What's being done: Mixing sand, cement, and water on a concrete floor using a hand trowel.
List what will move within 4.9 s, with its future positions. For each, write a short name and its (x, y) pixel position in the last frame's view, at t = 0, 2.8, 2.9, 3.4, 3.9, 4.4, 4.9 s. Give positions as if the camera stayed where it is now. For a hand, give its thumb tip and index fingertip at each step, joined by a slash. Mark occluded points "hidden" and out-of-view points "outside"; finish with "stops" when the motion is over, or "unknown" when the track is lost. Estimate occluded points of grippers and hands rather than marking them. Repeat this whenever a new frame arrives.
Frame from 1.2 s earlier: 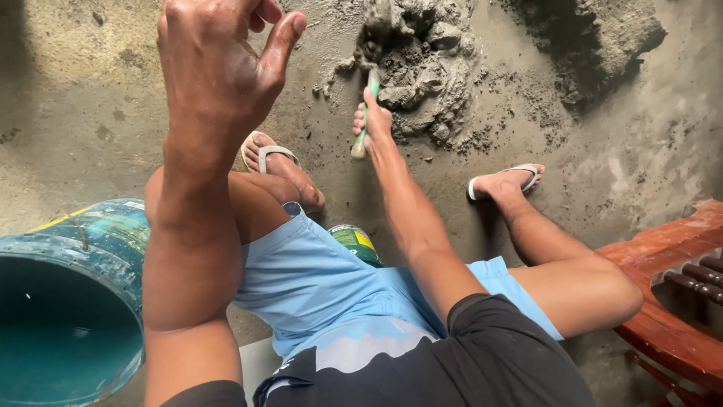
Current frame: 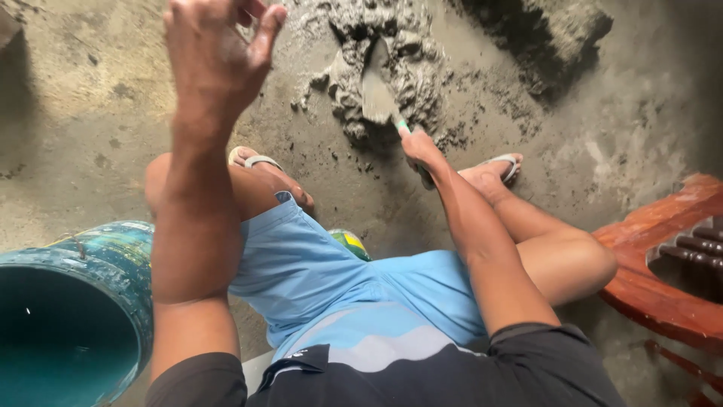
green-handled trowel: (390, 111) (471, 74) (468, 75) (473, 64) outside outside (406, 78)
left hand: (279, 7)/(264, 8) (306, 355)/(307, 321) (308, 350)/(311, 313) (359, 209)/(361, 150) (290, 96)/(288, 73) (163, 1)/(144, 14) (295, 105)/(291, 73)
right hand: (404, 122)/(408, 151) (500, 130)/(509, 129) (500, 130)/(508, 127) (504, 110)/(503, 100) outside outside (449, 65)/(456, 70)

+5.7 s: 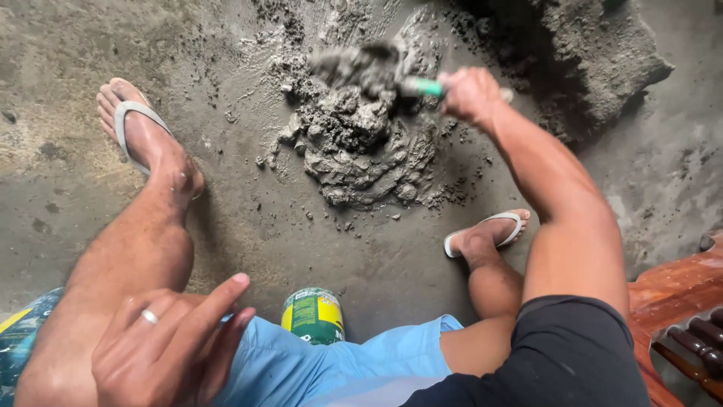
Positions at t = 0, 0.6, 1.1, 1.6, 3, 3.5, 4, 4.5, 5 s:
green-handled trowel: (402, 84) (404, 169) (395, 183) (433, 196) (428, 170) (484, 132) (412, 143) (441, 171) (476, 60)
left hand: (243, 304)/(239, 277) (241, 285)/(240, 267) (259, 307)/(262, 295) (259, 292)/(263, 284) (252, 255)/(245, 259) (228, 291)/(213, 289) (261, 291)/(256, 284) (280, 263)/(281, 260) (290, 240)/(289, 233)
right hand: (448, 89)/(455, 97) (432, 198)/(456, 200) (402, 206)/(410, 214) (439, 222)/(439, 235) (427, 205)/(436, 206) (479, 163)/(490, 171) (448, 165)/(450, 171) (471, 204)/(483, 195) (482, 102)/(497, 98)

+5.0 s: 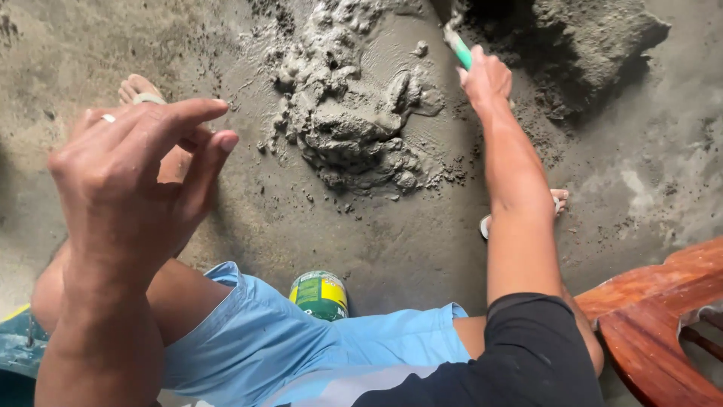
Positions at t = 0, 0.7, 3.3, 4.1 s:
green-handled trowel: (450, 31) (375, 90) (347, 132) (375, 165)
left hand: (225, 125)/(220, 111) (212, 132)/(199, 123) unknown
right hand: (461, 72)/(474, 66) (415, 103)/(418, 105) (355, 147)/(367, 168) (391, 175)/(375, 197)

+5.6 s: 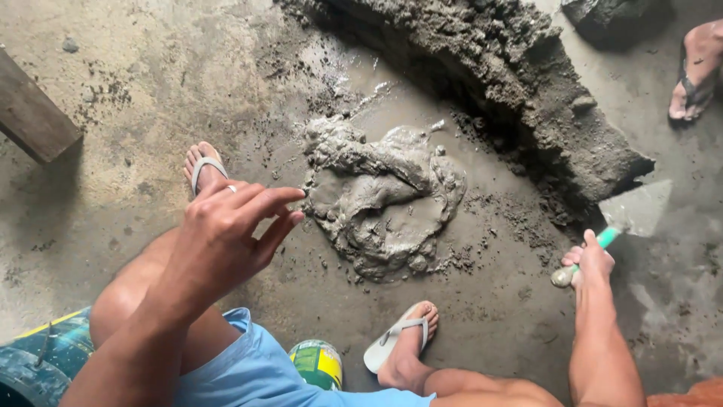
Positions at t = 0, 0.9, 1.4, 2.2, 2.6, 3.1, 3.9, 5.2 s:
green-handled trowel: (618, 227) (588, 185) (514, 214) (411, 187) (605, 222) (553, 183) (449, 243) (544, 154)
left hand: (295, 213)/(298, 193) (293, 212)/(297, 191) (282, 198)/(286, 178) (276, 192)/(285, 174) (245, 211)/(260, 186) (243, 209)/(259, 183) (278, 210)/(284, 189) (280, 215)/(288, 192)
right hand: (589, 227)/(585, 238) (563, 195)/(566, 205) (508, 254)/(508, 263) (429, 239)/(432, 228) (569, 245)/(574, 249) (529, 204)/(532, 211) (462, 276)/(470, 278) (547, 171)/(531, 190)

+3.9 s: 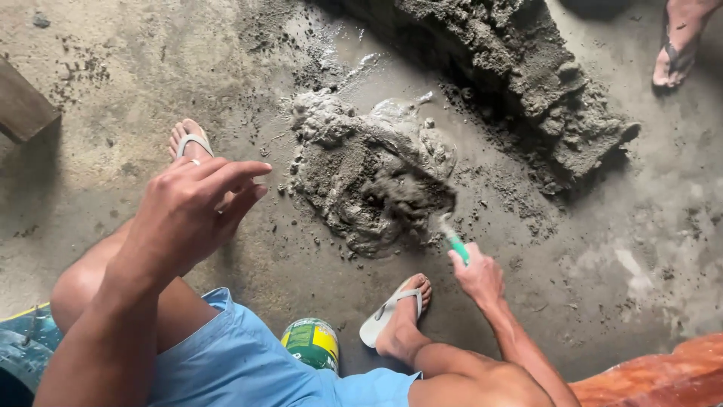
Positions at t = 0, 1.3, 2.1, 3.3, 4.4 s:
green-handled trowel: (444, 220) (539, 125) (500, 179) (403, 200) (433, 217)
left hand: (259, 189)/(264, 168) (262, 194)/(268, 171) (249, 177)/(266, 160) (272, 186)/(282, 167) (259, 200)/(275, 177)
right hand: (457, 252)/(467, 254) (543, 143)/(526, 163) (504, 189)/(515, 211) (415, 222)/(425, 234) (445, 243)/(454, 240)

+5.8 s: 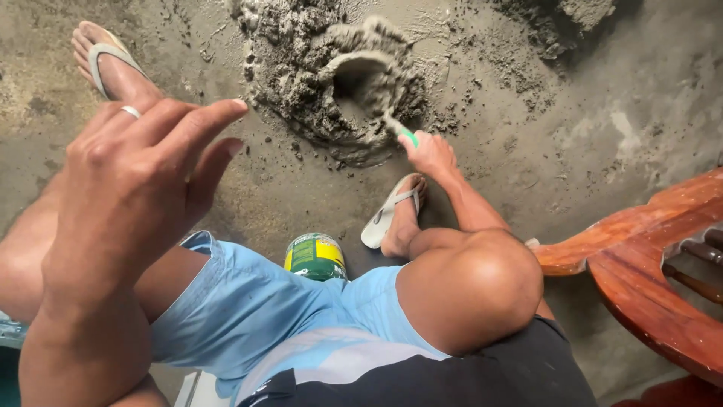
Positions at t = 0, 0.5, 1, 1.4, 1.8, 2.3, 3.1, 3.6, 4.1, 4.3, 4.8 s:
green-handled trowel: (387, 118) (444, 161) (373, 111) (388, 140) (472, 35) outside (380, 73) (387, 119) (417, 170) (383, 121) (360, 120)
left hand: (227, 136)/(235, 105) (209, 138)/(218, 106) (217, 143)/(231, 109) (228, 140)/(241, 105) (194, 121)/(194, 88) (162, 83)/(152, 40) (151, 84)/(135, 62) unknown
right hand: (405, 140)/(417, 152) (442, 175)/(444, 193) (387, 150)/(398, 146) (402, 172)/(407, 172) (471, 80)/(486, 89) outside (404, 105)/(430, 101) (386, 147)/(395, 157) (411, 180)/(402, 194) (373, 149)/(370, 162) (381, 172)/(380, 165)

